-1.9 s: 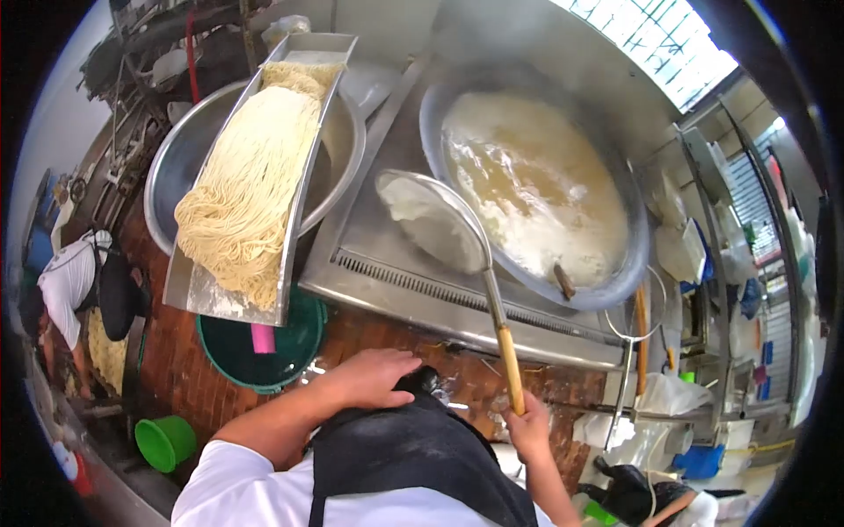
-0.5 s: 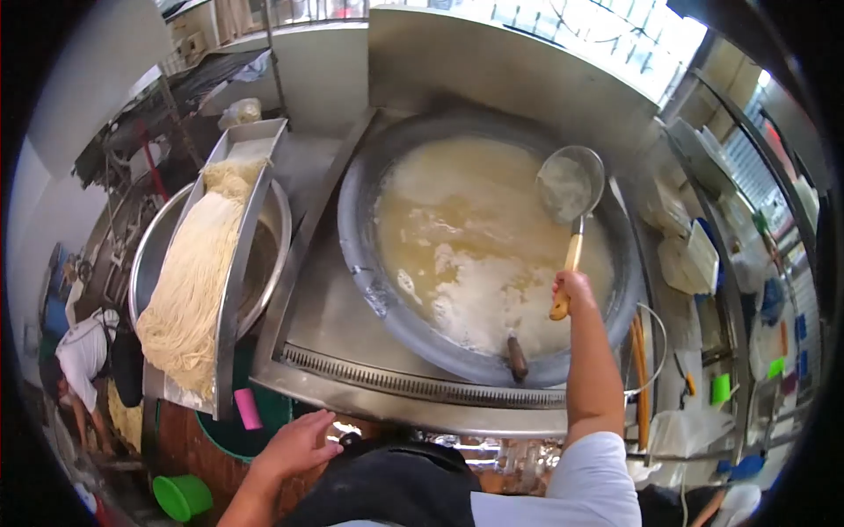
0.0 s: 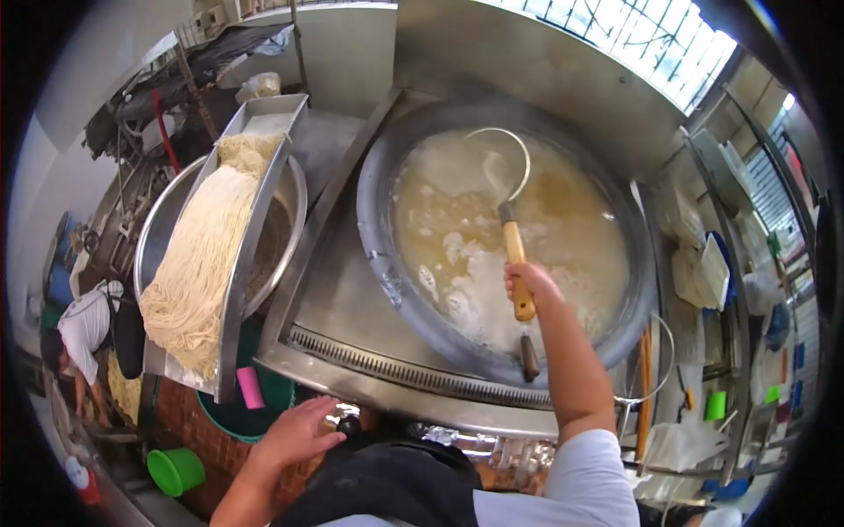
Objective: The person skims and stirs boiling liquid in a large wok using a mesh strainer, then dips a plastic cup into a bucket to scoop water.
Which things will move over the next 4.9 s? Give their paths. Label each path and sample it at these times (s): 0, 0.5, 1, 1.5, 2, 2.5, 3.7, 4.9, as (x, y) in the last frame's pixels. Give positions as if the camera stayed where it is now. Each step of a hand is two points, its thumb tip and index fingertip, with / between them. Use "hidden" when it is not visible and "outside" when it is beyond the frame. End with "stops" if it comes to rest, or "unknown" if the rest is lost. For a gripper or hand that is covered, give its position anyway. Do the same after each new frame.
mesh strainer with wooden handle: (505, 208) (456, 270) (641, 329) (569, 334) (488, 360) (415, 341) (644, 340) (446, 310)
left hand: (345, 440)/(333, 400) (345, 442)/(341, 403) (347, 453)/(351, 414) (342, 457)/(348, 420) (335, 460)/(343, 423) (328, 464)/(338, 426) (334, 466)/(342, 430) (330, 460)/(331, 424)
right hand: (505, 269)/(505, 272) (493, 367)/(478, 356) (604, 412)/(606, 407) (568, 420)/(564, 411) (491, 484)/(491, 460) (450, 492)/(460, 467) (593, 438)/(600, 435) (495, 364)/(482, 367)

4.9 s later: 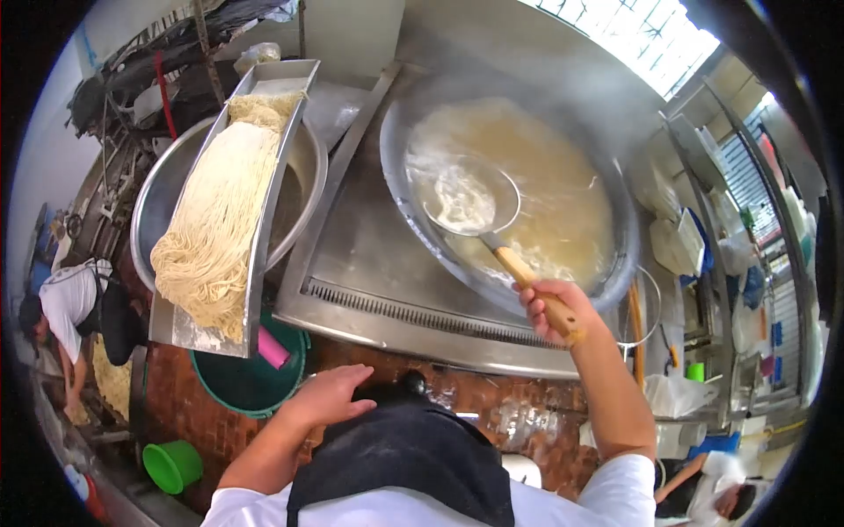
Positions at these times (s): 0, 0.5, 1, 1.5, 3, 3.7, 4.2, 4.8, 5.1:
mesh strainer with wooden handle: (487, 237) (473, 171) (493, 144) (532, 151) (492, 161) (456, 260) (447, 287) (450, 301) (453, 285)
left hand: (372, 407)/(368, 369) (377, 393)/(365, 358) (392, 394)/(368, 362) (405, 395)/(382, 364) (400, 401)/(383, 370) (393, 412)/(393, 376) (363, 423)/(363, 387) (360, 424)/(363, 387) (366, 419)/(369, 382)
right hand: (533, 282)/(520, 288) (507, 190)/(501, 197) (512, 154)/(506, 158) (546, 163)/(543, 167) (503, 221)/(498, 216) (471, 403)/(477, 380) (467, 425)/(471, 417) (477, 434)/(485, 420) (482, 428)/(490, 415)

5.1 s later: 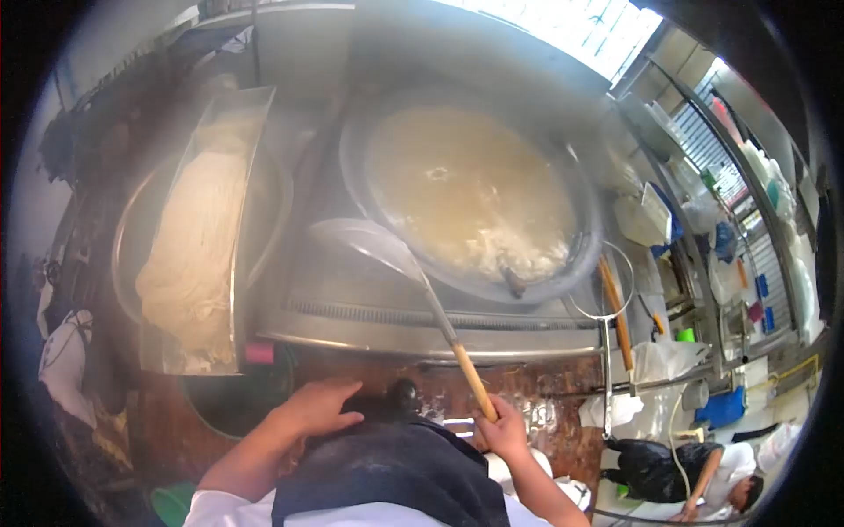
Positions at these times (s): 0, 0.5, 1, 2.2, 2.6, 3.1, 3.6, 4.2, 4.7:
mesh strainer with wooden handle: (425, 281) (567, 233) (582, 270) (457, 251) (398, 264) (532, 226) (480, 260) (426, 208) (425, 165)
right hand: (476, 413)/(481, 400) (550, 350)/(548, 347) (584, 330)/(583, 334) (485, 369)/(481, 354) (466, 402)/(472, 370) (535, 353)/(539, 339) (519, 319)/(509, 322) (469, 224)/(456, 234) (455, 176)/(446, 183)

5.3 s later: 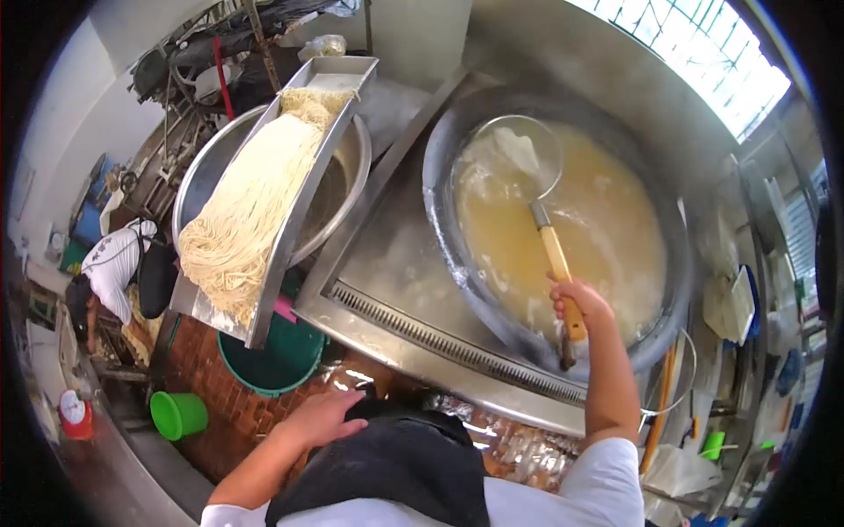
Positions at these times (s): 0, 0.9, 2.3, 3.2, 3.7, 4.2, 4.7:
mesh strainer with wooden handle: (537, 207) (508, 323) (486, 332) (617, 332) (554, 338) (491, 300) (519, 278)
left hand: (365, 427)/(360, 394) (371, 435)/(380, 403) (352, 433)/(366, 402) (355, 438)/(368, 406) (349, 432)/(360, 400) (353, 388)/(359, 346) (376, 395)/(383, 354)
right hand: (554, 286)/(548, 278) (484, 464)/(491, 453) (474, 486)/(479, 476) (558, 443)/(564, 440) (551, 436)/(549, 426) (514, 385)/(497, 374) (552, 380)/(530, 364)

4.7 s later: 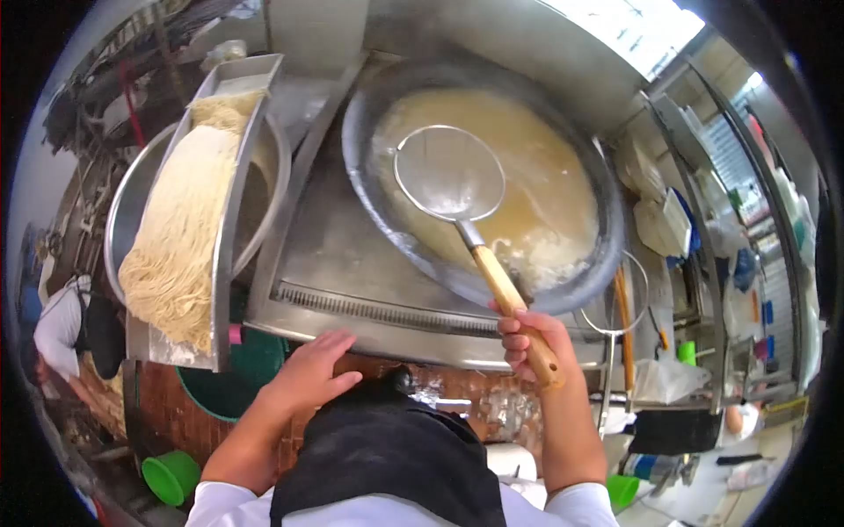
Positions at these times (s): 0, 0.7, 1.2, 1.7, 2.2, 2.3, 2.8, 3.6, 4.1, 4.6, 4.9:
mesh strainer with wooden handle: (464, 227) (606, 275) (513, 273) (442, 246) (406, 271) (411, 275) (503, 272) (569, 251) (544, 211) (515, 170) (494, 149)
left hand: (358, 380)/(351, 338) (360, 390)/(356, 350) (347, 389)/(341, 347) (342, 399)/(337, 358) (350, 402)/(348, 362) (351, 405)/(350, 365) (353, 402)/(351, 363) (361, 388)/(353, 351) (365, 390)/(350, 355) (375, 396)/(353, 363) (375, 402)/(350, 372)
right hand: (524, 312)/(496, 304) (615, 348)/(614, 346) (544, 357)/(538, 349) (479, 397)/(477, 372) (460, 424)/(452, 398) (483, 414)/(458, 394) (555, 358)/(524, 341) (587, 280)/(577, 282) (563, 244)/(556, 248) (510, 194)/(506, 197) (490, 183)/(491, 188)

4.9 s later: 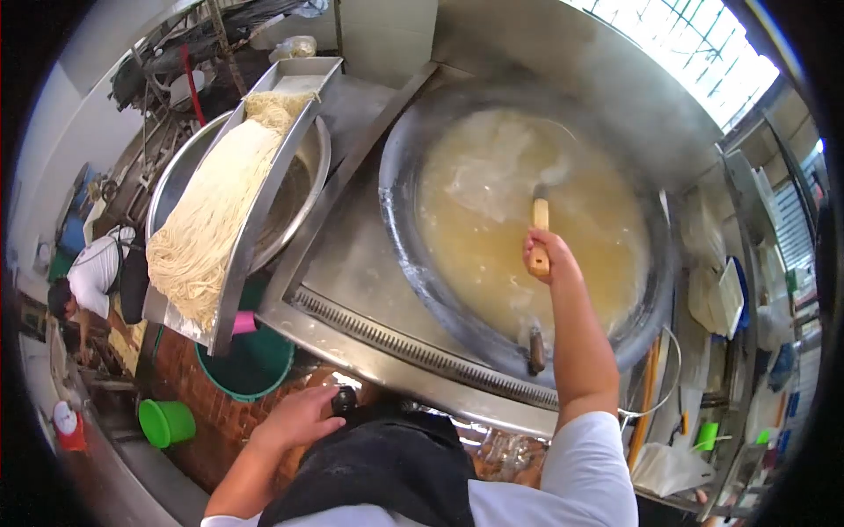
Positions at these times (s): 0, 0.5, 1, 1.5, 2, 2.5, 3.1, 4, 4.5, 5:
mesh strainer with wooden handle: (541, 191) (502, 211) (462, 275) (415, 331) (433, 338) (436, 340) (379, 343) (300, 357) (292, 299) (288, 294)
left hand: (344, 426)/(333, 390) (339, 424)/(335, 389) (334, 422)/(339, 387) (323, 431)/(334, 398) (310, 427)/(320, 396) (311, 427)/(324, 394) (282, 416)/(284, 388) (226, 336)/(231, 340) (222, 325)/(228, 321) (256, 336)/(250, 329)
right hand: (530, 228)/(531, 234) (522, 284)/(513, 272) (490, 440)/(492, 405) (432, 472)/(445, 464) (440, 473)/(452, 468) (440, 482)/(451, 474) (403, 469)/(405, 470) (377, 505)/(358, 493) (294, 422)/(292, 421) (274, 405)/(280, 409)

